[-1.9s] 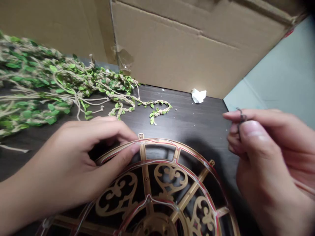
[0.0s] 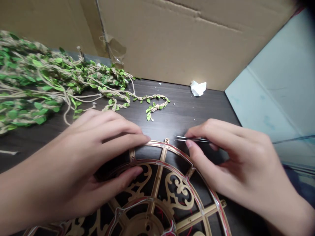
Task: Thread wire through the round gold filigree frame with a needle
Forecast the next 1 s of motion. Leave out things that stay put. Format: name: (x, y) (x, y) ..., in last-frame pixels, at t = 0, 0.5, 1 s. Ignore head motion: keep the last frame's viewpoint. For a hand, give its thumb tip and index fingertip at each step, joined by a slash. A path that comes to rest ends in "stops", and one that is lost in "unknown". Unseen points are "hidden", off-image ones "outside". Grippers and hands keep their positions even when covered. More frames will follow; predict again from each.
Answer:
metal tweezers: (196, 140) (190, 143) (189, 144)
right hand: (192, 147)/(188, 144) (188, 150)/(182, 147) (189, 150)/(182, 148)

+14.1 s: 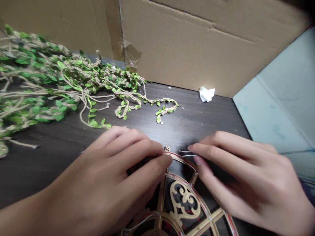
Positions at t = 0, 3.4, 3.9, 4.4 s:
round gold filigree frame: (165, 213) hidden hidden (156, 220)
metal tweezers: (194, 154) (192, 158) (217, 136) (218, 134)
right hand: (201, 164)/(192, 156) (201, 162)/(202, 169) (213, 142)/(206, 137) (215, 139)/(208, 134)

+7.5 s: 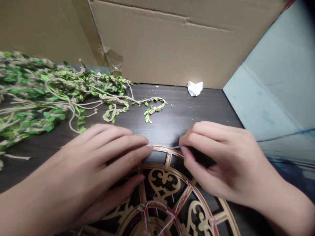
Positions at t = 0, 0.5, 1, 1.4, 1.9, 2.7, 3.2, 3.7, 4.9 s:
round gold filigree frame: (153, 210) (150, 210) (152, 205) (154, 198) (152, 199) (148, 199) stops
metal tweezers: (180, 147) (187, 139) (196, 151) (185, 167) (173, 172) (158, 184) (158, 182) (154, 183) (157, 183)
left hand: (137, 168)/(154, 151) (137, 171)/(153, 149) (136, 190)/(160, 164) (135, 175)/(151, 156) (133, 184)/(151, 160) (130, 189)/(153, 156) (129, 190)/(152, 156) (131, 190)/(148, 159) (133, 193)/(148, 162)
right hand: (189, 150)/(185, 153) (192, 145)/(184, 146) (200, 156)/(192, 155) (191, 174)/(189, 172) (180, 177)/(179, 180) (168, 189)/(172, 193) (173, 191)/(167, 193) (170, 185)/(163, 190) (167, 189)/(166, 191)

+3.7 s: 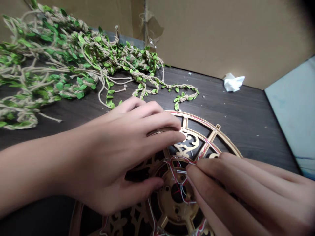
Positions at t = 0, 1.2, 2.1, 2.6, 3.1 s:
metal tweezers: (185, 172) (185, 173) (194, 172) (198, 171) (197, 171)
left hand: (158, 174)/(181, 146) (160, 177)/(178, 149) (162, 172)/(183, 152) (172, 173)/(179, 172) (171, 170)/(171, 177)
right hand: (208, 179)/(194, 182) (196, 182)/(195, 184) unknown

